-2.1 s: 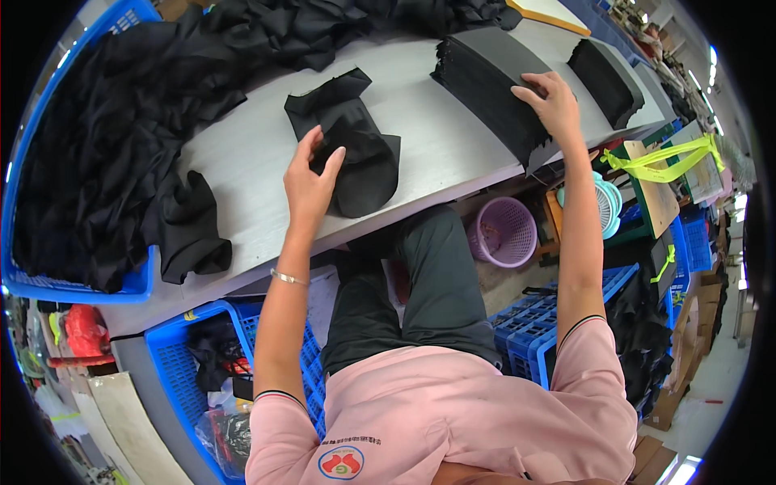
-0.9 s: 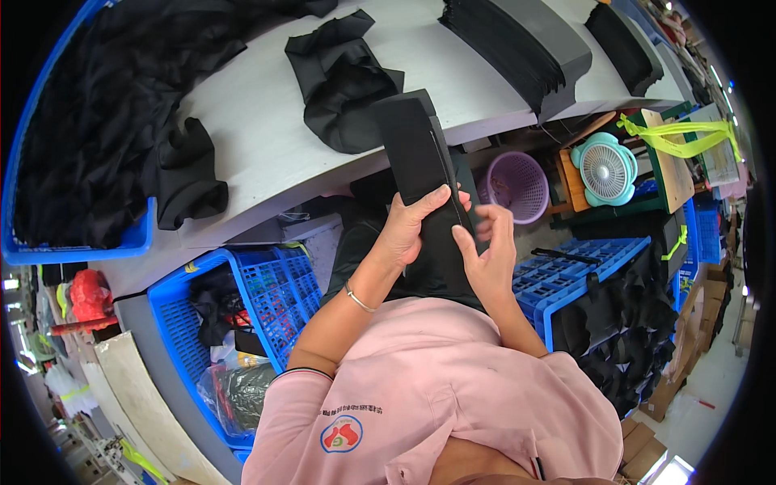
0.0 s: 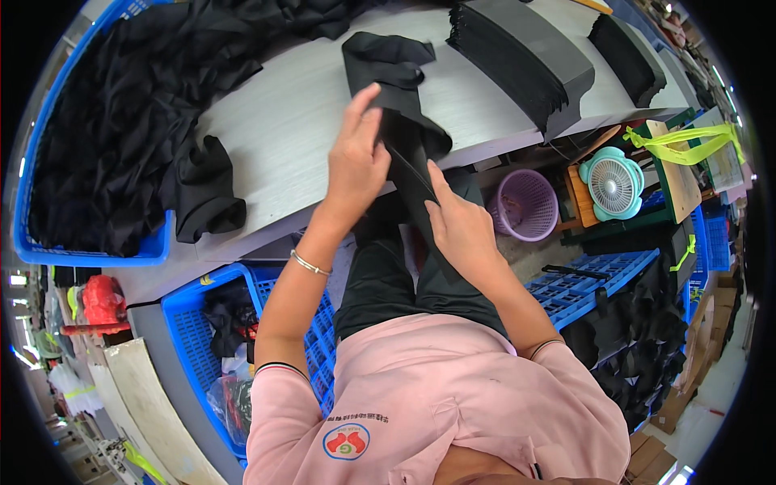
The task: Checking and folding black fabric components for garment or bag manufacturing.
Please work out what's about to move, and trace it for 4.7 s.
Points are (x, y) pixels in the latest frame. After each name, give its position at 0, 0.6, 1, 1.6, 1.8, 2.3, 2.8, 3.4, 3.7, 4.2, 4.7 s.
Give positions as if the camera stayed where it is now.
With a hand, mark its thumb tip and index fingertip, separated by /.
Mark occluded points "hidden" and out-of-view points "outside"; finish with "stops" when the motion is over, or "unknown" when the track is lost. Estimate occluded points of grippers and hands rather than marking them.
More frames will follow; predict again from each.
black fabric sleeve with strap loop: (390, 87) (446, 132) (450, 138) (427, 147) (424, 148) (420, 128) (428, 132) (409, 128) (403, 139) (399, 141) (398, 177)
dark stiff insert panel: (415, 176) (449, 230) (466, 227) hidden hidden hidden hidden hidden hidden hidden hidden
left hand: (377, 141)/(381, 115) (433, 238)/(408, 181) (431, 221)/(436, 177) (435, 235)/(435, 181) (429, 235)/(431, 182) (380, 220)/(371, 189) (401, 211)/(407, 209) (385, 203)/(382, 193) (380, 220)/(367, 220) (461, 222)/(461, 215) (395, 162)/(386, 124)
right hand: (432, 204)/(434, 170) (461, 162)/(453, 150) (471, 173)/(452, 161) (456, 164)/(438, 168) (453, 163)/(435, 163) (403, 172)/(405, 156) (397, 197)/(399, 175) (386, 187)/(388, 173) (384, 200)/(386, 185) (392, 211)/(395, 192) (416, 256)/(414, 227)

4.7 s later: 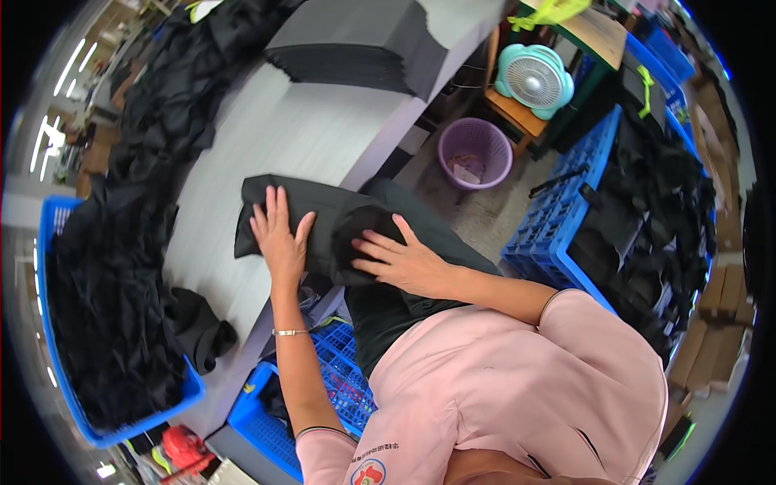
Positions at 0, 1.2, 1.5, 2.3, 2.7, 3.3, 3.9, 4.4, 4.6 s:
black fabric sleeve with strap loop: (320, 227) (328, 228) (330, 228) (319, 231) (311, 227) (599, 162) hidden hidden hidden
left hand: (313, 214)/(285, 189) (260, 211)/(246, 211) (261, 212)/(251, 217) (248, 209)/(247, 219) (240, 211)/(237, 215) (220, 220)/(218, 218) (233, 223)/(226, 218) (258, 229)/(253, 225) (241, 316)/(224, 309)
right hand: (381, 278)/(360, 258) (394, 237)/(393, 236) (395, 239)/(392, 238) (378, 232)/(389, 238) (366, 237)/(368, 226) (608, 216)/(606, 217) (662, 357)/(671, 354) (533, 189)/(530, 170) (407, 208)/(390, 199)

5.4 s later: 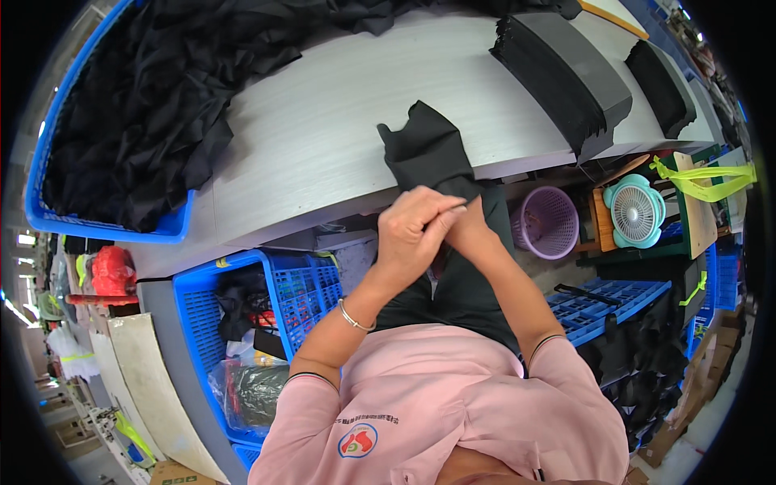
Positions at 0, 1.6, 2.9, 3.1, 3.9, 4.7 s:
black fabric sleeve with strap loop: (428, 155) (437, 196) (454, 300) (434, 281) (405, 269) (410, 258)
left hand: (451, 211)/(456, 202) (401, 144)/(399, 152) (493, 271)/(511, 266) (502, 195)/(513, 174) (400, 187)/(414, 181) (455, 256)/(461, 213)
right hand: (422, 204)/(420, 195) (418, 246)/(411, 227) (376, 265)/(378, 273) (407, 262)/(407, 259) (488, 258)/(483, 264) (458, 236)/(479, 198)

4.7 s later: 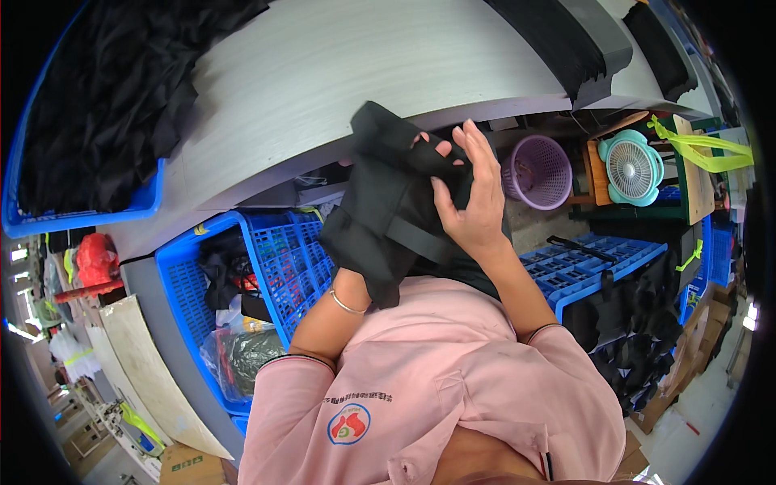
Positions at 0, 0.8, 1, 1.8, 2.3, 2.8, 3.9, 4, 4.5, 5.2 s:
black fabric sleeve with strap loop: (388, 204) (379, 147) (412, 57) (442, 54) (427, 68) (420, 50) (414, 35) stops
dark stiff insert panel: hidden hidden hidden hidden hidden hidden outside outside (508, 129) (484, 176)
left hand: (440, 201)/(443, 153) (348, 191)/(357, 170) (393, 137)/(397, 118) (394, 50)/(419, 52) (363, 79)/(394, 67) (368, 78)/(356, 73) (394, 57)/(371, 32) (421, 83)/(406, 55) (476, 155)/(507, 171) (500, 177)/(509, 165)
right hand: (442, 179)/(463, 135) (502, 157)/(511, 156) (488, 23)/(485, 11) (480, 77)/(471, 66) (502, 82)/(475, 72) (479, 75)/(482, 82) (580, 27)/(590, 17) (589, 24)/(590, 19) (488, 187)/(496, 179) (507, 226)/(522, 204)

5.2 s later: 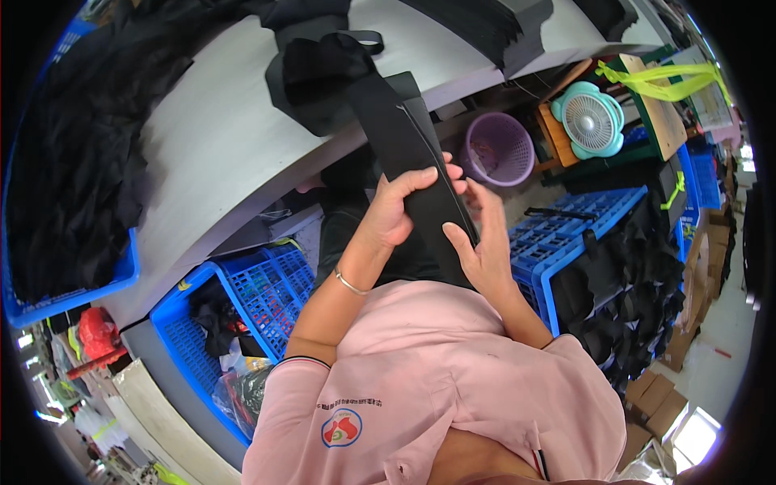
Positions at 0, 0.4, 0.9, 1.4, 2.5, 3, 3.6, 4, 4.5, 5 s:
black fabric sleeve with strap loop: (318, 61) (311, 40) (353, 65) (391, 86) (389, 106) (385, 94) (374, 68) (331, 70) (304, 82) (312, 97)
dark stiff insert panel: (418, 176) (374, 155) (391, 170) (407, 183) hidden hidden hidden hidden hidden hidden
left hand: (434, 172)/(445, 156) (307, 123)/(292, 96) (388, 163)/(413, 134) (385, 183)/(337, 137) (380, 203)/(371, 153) (339, 187)/(322, 154) (351, 169)/(362, 176) (349, 156)/(356, 148) (321, 128)/(319, 107) (314, 123)/(319, 107)
right hand: (456, 218)/(468, 192) (416, 195)/(400, 162) (388, 157)/(390, 143) (415, 109)/(395, 101) (413, 119)/(399, 107) (380, 143)/(381, 123) (350, 161)/(342, 142) (314, 140)/(316, 122) (307, 163)/(298, 142) (324, 181)/(324, 168)

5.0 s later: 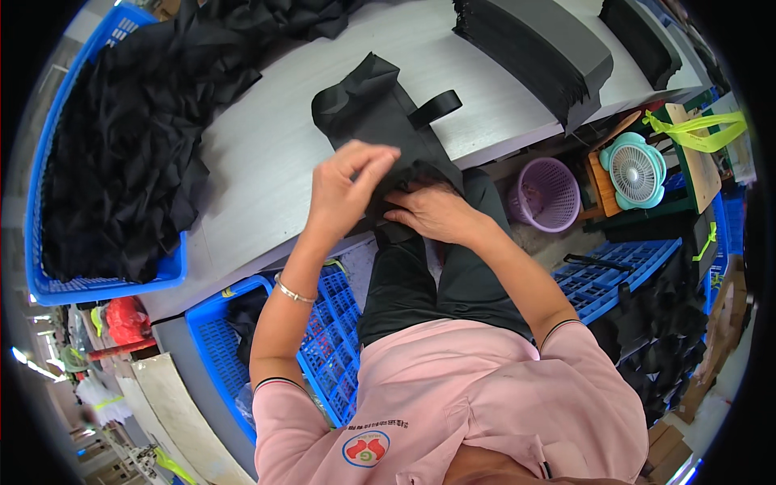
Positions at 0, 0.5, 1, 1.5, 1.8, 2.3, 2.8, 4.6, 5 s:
black fabric sleeve with strap loop: (382, 136) (380, 157) (406, 211) (439, 265) (466, 261) (644, 347) hidden hidden hidden
black fabric sleeve: hidden hidden hidden hidden hidden hidden hidden (425, 157) (443, 190)
left hand: (387, 166)/(392, 150) (320, 146)/(284, 124) (365, 212)/(373, 194) (410, 253)/(412, 225) (444, 256)/(442, 227) (448, 255)/(449, 232) (421, 244)/(422, 223) (398, 159)/(379, 137) (426, 180)/(420, 159)
right hand: (388, 220)/(387, 207) (381, 240)/(377, 222) (472, 213)/(473, 196) (470, 250)/(471, 240) (499, 258)/(501, 249) (653, 368)/(668, 366) (612, 329)/(626, 336) (413, 194)/(414, 168) (428, 200)/(424, 163)

